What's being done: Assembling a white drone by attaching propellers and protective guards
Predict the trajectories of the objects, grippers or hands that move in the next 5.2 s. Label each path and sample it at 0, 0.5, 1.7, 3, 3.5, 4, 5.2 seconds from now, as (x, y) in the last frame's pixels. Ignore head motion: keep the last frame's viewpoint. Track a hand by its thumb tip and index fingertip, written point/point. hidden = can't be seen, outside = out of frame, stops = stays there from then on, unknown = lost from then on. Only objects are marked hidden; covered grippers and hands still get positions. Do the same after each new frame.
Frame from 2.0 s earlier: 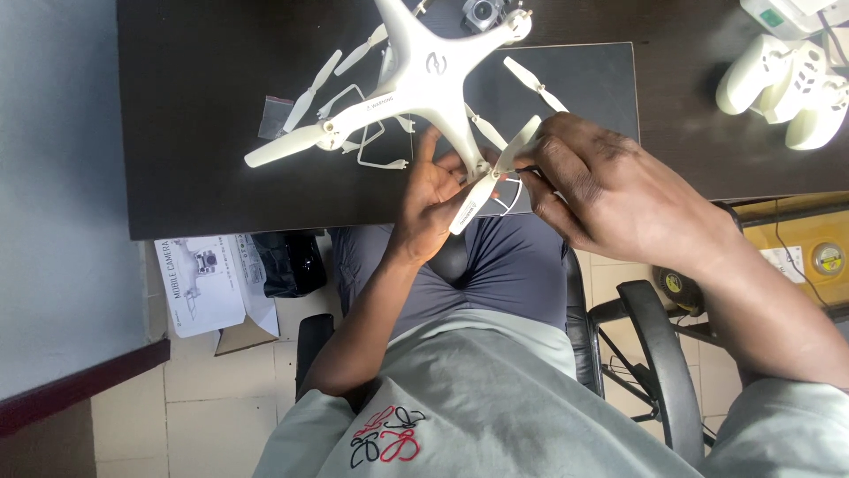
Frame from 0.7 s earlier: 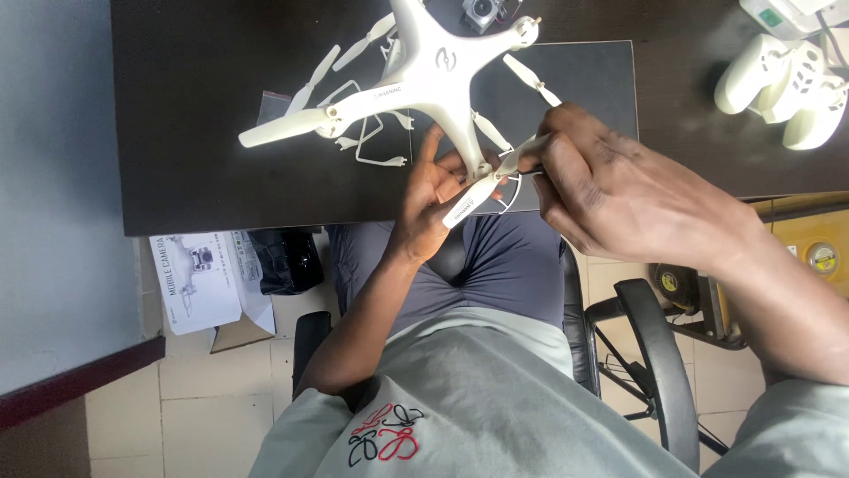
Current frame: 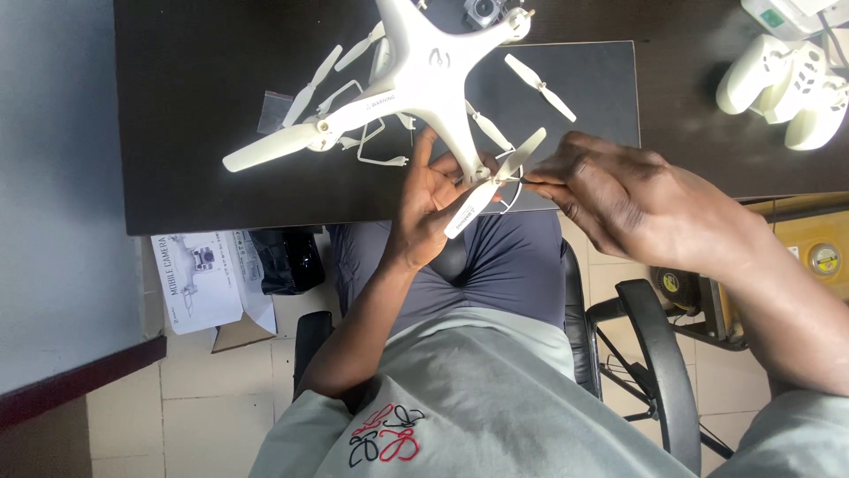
right hand: (575, 179)/(542, 177) (527, 199)/(568, 184) (535, 196)/(551, 178) (525, 204)/(564, 190) (537, 207)/(557, 183) (518, 201)/(569, 192) (525, 198)/(565, 188)

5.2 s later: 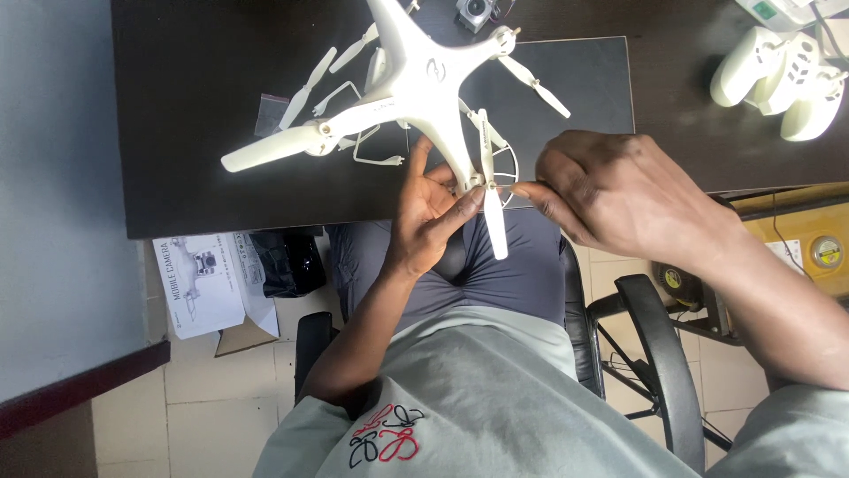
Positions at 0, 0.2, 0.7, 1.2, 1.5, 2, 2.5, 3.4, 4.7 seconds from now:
white quadcopter drone: (426, 81) (440, 83) (435, 82) (436, 87) (434, 87) (432, 88) (438, 89) stops
small dark screwdriver: (533, 183) (543, 187) (538, 190) (535, 187) (534, 195) (532, 193) (533, 197) stops
right hand: (518, 194)/(558, 183) (530, 200)/(551, 174) (524, 200)/(555, 186) (523, 202)/(548, 177) (529, 204)/(548, 189) (507, 199)/(556, 192) (525, 207)/(552, 194) (528, 210)/(550, 188) (513, 206)/(540, 196)

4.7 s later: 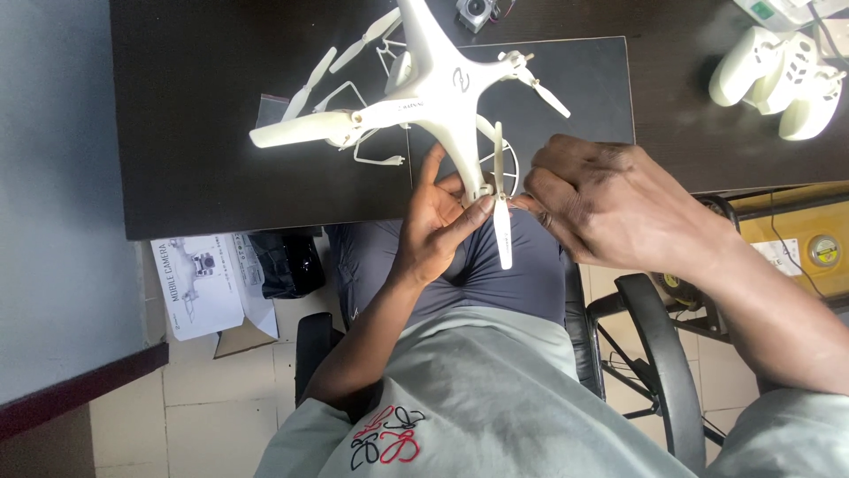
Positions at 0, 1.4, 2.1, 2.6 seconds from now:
white quadcopter drone: (446, 89) (443, 51) (431, 48) (437, 41)
small dark screwdriver: (533, 199) (562, 159) (556, 158) (550, 153)
left hand: (491, 203)/(463, 137) (489, 171)/(454, 100) (482, 162)/(456, 98) (480, 154)/(453, 93)
right hand: (515, 205)/(542, 195) (546, 165)/(565, 149) (550, 171)/(552, 151) (534, 164)/(547, 142)

